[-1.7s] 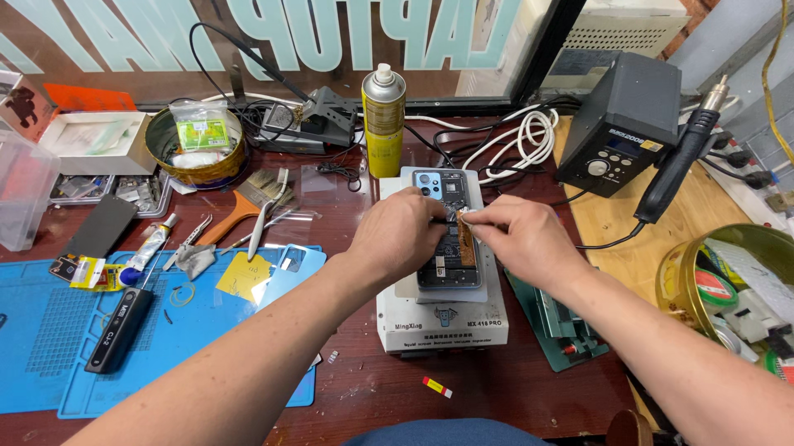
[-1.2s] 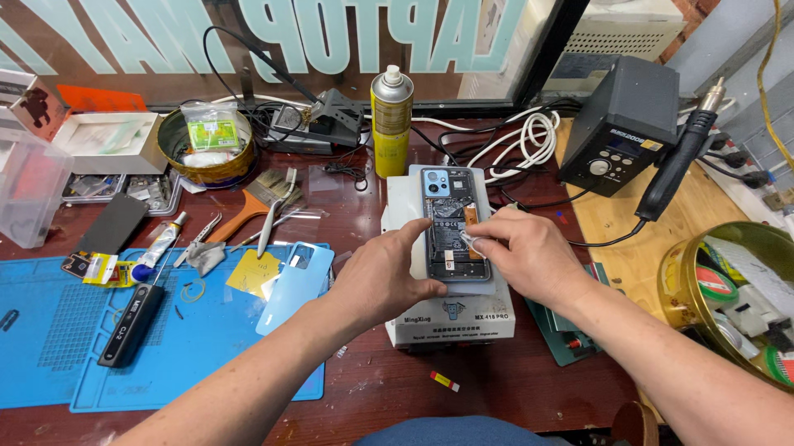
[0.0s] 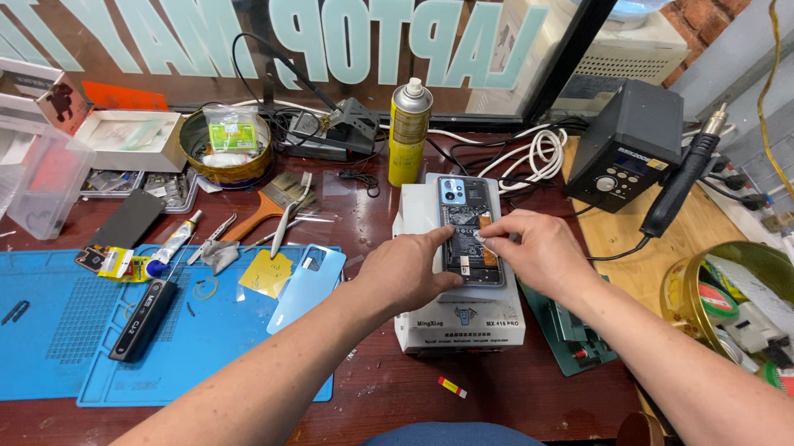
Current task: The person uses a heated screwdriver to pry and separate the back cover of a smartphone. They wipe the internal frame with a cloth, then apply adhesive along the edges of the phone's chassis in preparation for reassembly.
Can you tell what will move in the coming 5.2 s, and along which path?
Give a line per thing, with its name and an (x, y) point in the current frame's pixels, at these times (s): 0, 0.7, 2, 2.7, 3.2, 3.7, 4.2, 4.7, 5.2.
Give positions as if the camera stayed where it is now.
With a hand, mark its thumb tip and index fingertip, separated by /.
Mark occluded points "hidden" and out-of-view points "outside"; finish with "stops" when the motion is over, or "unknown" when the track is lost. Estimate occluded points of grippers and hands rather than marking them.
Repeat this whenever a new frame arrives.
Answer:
small white cleaning cloth: (483, 239) (456, 278) (447, 275) (456, 276) (453, 277) (447, 271) (442, 265) (468, 231) (443, 176)
left hand: (456, 285)/(446, 227) (447, 301)/(444, 228) (459, 293)/(419, 221) (408, 278)/(405, 222) (414, 282)/(414, 232) (453, 294)/(449, 231) (447, 299)/(450, 233) (444, 287)/(425, 227) (451, 267)/(411, 211)
right hand: (488, 242)/(483, 231) (469, 288)/(463, 279) (460, 279)/(454, 274) (469, 277)/(458, 273) (465, 278)/(456, 274) (459, 276)/(453, 269) (459, 268)/(453, 263) (481, 238)/(474, 230) (451, 177)/(448, 170)

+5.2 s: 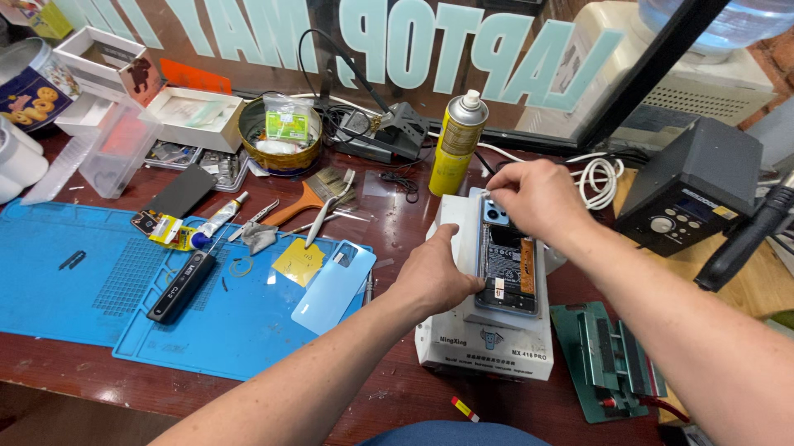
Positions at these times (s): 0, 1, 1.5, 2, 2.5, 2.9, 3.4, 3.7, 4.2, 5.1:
small white cleaning cloth: (486, 195) (554, 209) (427, 255) (365, 296) (330, 295) (337, 295) (344, 294) stops
black electric screwdriver tool: (181, 286) (181, 286) (181, 286) (162, 287) (149, 263) (189, 284) (255, 286) (293, 310) (360, 347) (358, 327)
left hand: (480, 288)/(448, 224) (480, 286)/(473, 226) (428, 240)/(435, 246) (256, 268)/(249, 249) (196, 246)/(202, 233) (230, 247)/(223, 241) (272, 188)/(282, 196) (299, 195)/(305, 202) (338, 213)/(337, 206) (340, 213)/(336, 206)
right hand: (494, 195)/(491, 188) (553, 204)/(553, 198) (431, 248)/(429, 239) (371, 294)/(365, 283) (326, 287)/(327, 278) (247, 286)/(265, 268) (274, 269)/(290, 259) (317, 288)/(330, 287) (374, 285)/(375, 276) (370, 278)/(382, 316)

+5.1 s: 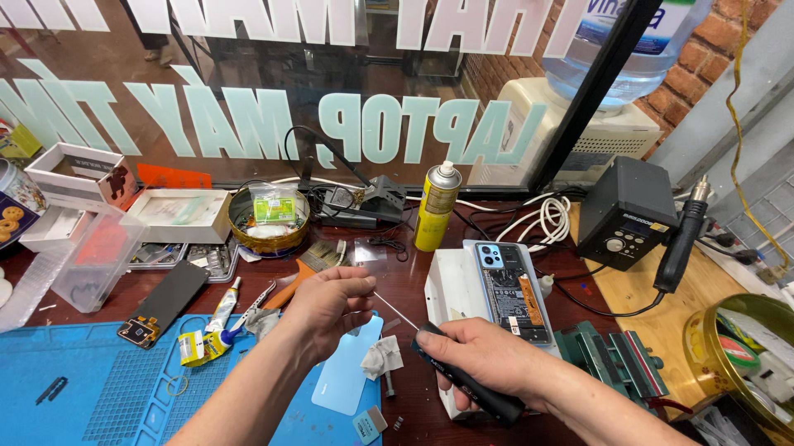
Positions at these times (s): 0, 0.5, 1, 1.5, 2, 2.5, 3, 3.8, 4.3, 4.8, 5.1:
black electric screwdriver tool: (468, 373) (461, 358) (472, 363) (480, 376) (496, 380) (623, 391) (627, 408) (638, 424) (643, 437) (642, 433) (642, 414)
left hand: (372, 281)/(364, 275) (370, 277)/(364, 273) (378, 282)/(371, 280) (383, 279)/(376, 278) (392, 279)/(388, 278) (466, 320)/(455, 283) (486, 323)/(459, 276) (491, 349)/(479, 291) (492, 349)/(479, 292) (491, 349)/(478, 291) (487, 308)/(481, 307)
right hand: (423, 334)/(438, 368) (416, 338)/(432, 359) (424, 349)/(419, 349) (428, 352)/(420, 335) (440, 339)/(421, 317) (559, 338)/(543, 308) (556, 365)/(536, 329) (554, 392)/(526, 351) (556, 402)/(525, 362) (553, 398)/(523, 361) (553, 377)/(521, 333)

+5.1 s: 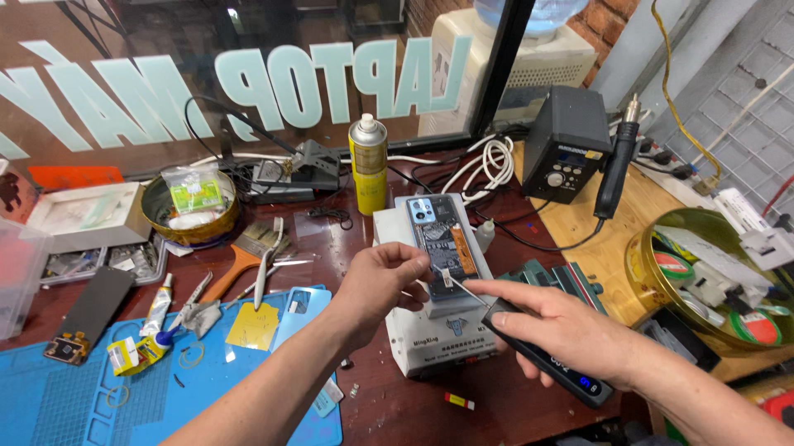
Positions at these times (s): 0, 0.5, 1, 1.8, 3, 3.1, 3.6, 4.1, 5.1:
black electric screwdriver tool: (547, 351) (452, 322) (437, 324) (473, 360) (633, 330) (633, 322) (589, 261) (436, 271) (174, 363)
left hand: (427, 262)/(424, 261) (351, 226)/(359, 224) (335, 223)/(348, 228) (299, 224)/(303, 228) (463, 271)/(449, 250) (476, 271)/(461, 258) (541, 250)/(541, 251) (437, 275)/(442, 258) (292, 338)/(268, 315)
right hand: (492, 320)/(463, 282) (408, 291)/(387, 255) (395, 295)/(371, 262) (421, 323)/(397, 288) (557, 296)/(537, 270) (559, 286)/(539, 262) (550, 225)/(528, 207) (482, 238)/(469, 213) (427, 284)/(417, 283)

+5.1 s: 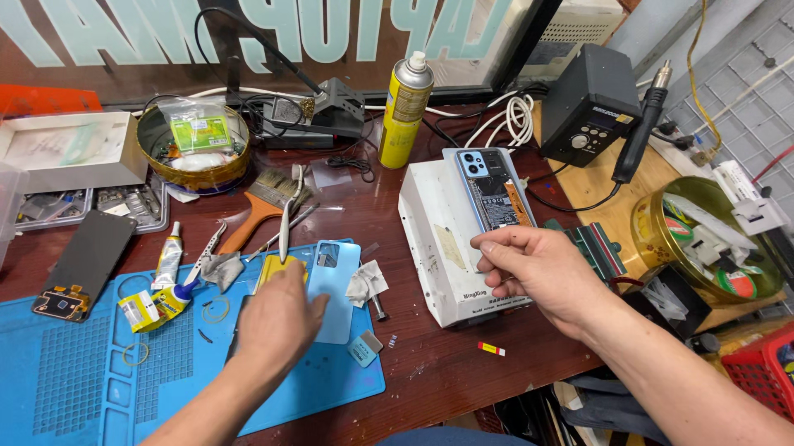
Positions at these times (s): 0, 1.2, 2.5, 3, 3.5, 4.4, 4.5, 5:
light blue phone back cover: (331, 291) (345, 250) (309, 259) (312, 234) (315, 259) (323, 284) stops
opened smartphone with exposed internals: (495, 198) (495, 198) (495, 198) (495, 198) (495, 198) (511, 202) (512, 201) (513, 194)
left hand: (325, 301)/(297, 278) (342, 247)/(348, 227) (274, 230)/(330, 223) (277, 203)/(338, 192) (338, 276)/(295, 249) (481, 266)/(457, 198) (505, 274)/(487, 200) (533, 253)/(498, 183)
right hand: (488, 249)/(472, 248) (468, 244)/(448, 221) (396, 245)/(400, 203) (432, 261)/(416, 255) (477, 251)/(459, 244) (517, 251)/(529, 184) (513, 258)/(518, 193) (513, 210)/(506, 176)

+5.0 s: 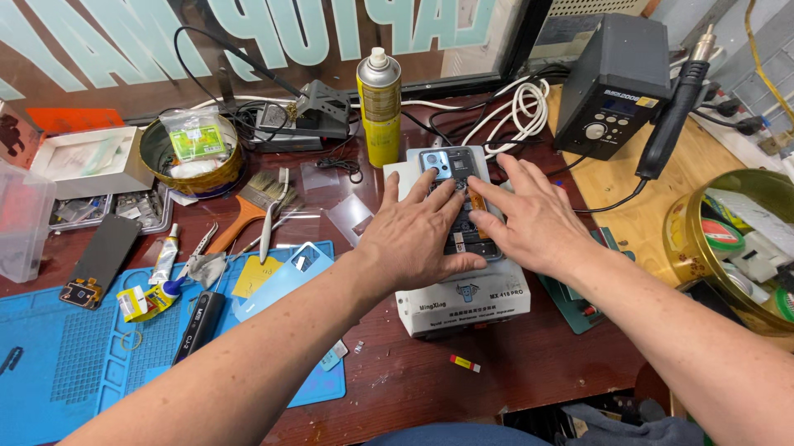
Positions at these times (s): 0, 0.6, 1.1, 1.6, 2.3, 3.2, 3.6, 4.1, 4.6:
purple and white glue tube: hidden hidden hidden hidden hidden (496, 220) (529, 199) (540, 186) (570, 130)
left hand: (484, 269)/(456, 188) (476, 275)/(457, 197) (473, 277)/(456, 202) (344, 234)/(339, 228) (186, 394)/(192, 395) (409, 212)/(408, 223) (437, 195)/(430, 249) (444, 201)/(452, 242) (378, 221)/(376, 233)
right hand: (474, 219)/(471, 180) (491, 216)/(487, 209) (481, 249)/(479, 233) (452, 237)/(449, 220) (370, 245)/(363, 235) (520, 220)/(503, 222) (540, 203)/(518, 194) (533, 185)/(503, 182) (554, 124)/(540, 133)

